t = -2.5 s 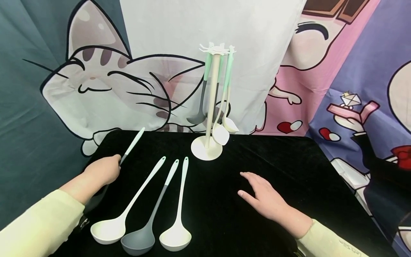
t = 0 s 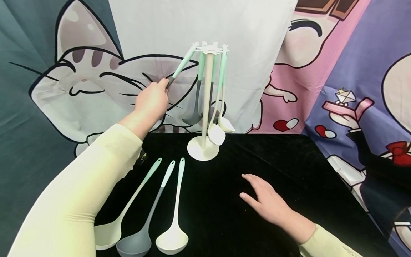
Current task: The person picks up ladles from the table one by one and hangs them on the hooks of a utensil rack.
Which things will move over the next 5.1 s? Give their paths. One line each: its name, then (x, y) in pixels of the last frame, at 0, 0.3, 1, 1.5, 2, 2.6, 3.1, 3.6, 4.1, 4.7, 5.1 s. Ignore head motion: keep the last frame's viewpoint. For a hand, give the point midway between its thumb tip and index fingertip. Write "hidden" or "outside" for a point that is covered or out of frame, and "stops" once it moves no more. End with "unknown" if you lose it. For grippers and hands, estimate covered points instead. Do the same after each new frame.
gray ladle with mint handle: (168, 84) (172, 91) (189, 92) (191, 92) (182, 95) stops
left hand: (166, 86) (169, 91) (184, 95) (183, 101) (174, 121) (150, 165) (141, 181) (137, 190) (135, 195) stops

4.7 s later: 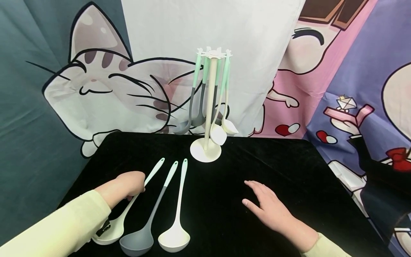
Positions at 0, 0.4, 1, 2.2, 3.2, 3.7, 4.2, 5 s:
white ladle with mint handle: (131, 203) (132, 199) (136, 180) (160, 118) (180, 101) (183, 103) (188, 103) (189, 104)
left hand: (138, 193) (138, 190) (138, 171) (160, 118) (180, 97) (183, 99) (188, 100) (188, 107)

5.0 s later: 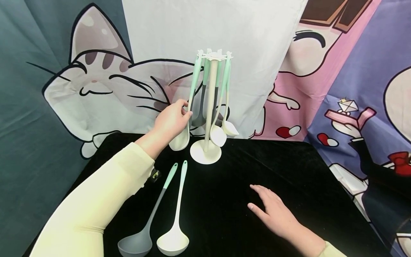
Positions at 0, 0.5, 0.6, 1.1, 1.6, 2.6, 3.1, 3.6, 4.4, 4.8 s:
gray ladle with mint handle: (155, 210) (155, 210) (155, 210) (155, 210) (155, 210) (154, 210) (154, 210) (154, 210) (159, 196) (164, 175)
left hand: (189, 108) (181, 114) (179, 118) (167, 140) (162, 171) (160, 196) (161, 197) (161, 194) (162, 177) (166, 159)

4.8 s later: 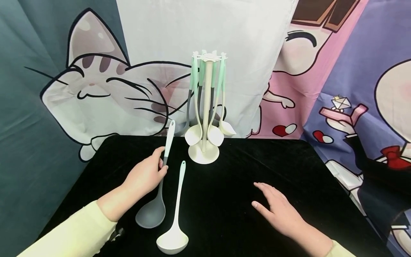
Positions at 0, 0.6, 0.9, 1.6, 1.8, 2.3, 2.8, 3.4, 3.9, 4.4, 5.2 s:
gray ladle with mint handle: (162, 175) (179, 145) (187, 129) (194, 115) (195, 114) (197, 114) (197, 109) stops
left hand: (164, 159) (178, 131) (186, 115) (194, 100) (195, 99) (197, 102) (197, 106) (194, 113) (187, 124) (181, 148) (177, 183)

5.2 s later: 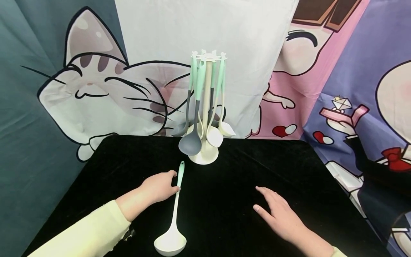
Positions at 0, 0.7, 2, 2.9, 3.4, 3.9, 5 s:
white ladle with mint handle: (175, 208) (176, 209) (175, 208) (171, 205) (165, 195) (161, 179) (184, 130)
left hand: (176, 183) (178, 194) (178, 189) (173, 186) (164, 175) (157, 160) (183, 118)

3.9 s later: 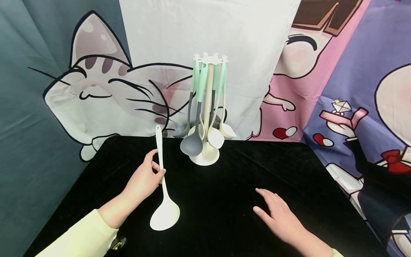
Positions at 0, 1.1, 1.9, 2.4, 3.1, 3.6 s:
white ladle with mint handle: (163, 178) (186, 130) (212, 119) (213, 118) stops
left hand: (159, 160) (186, 118) (213, 108) stops

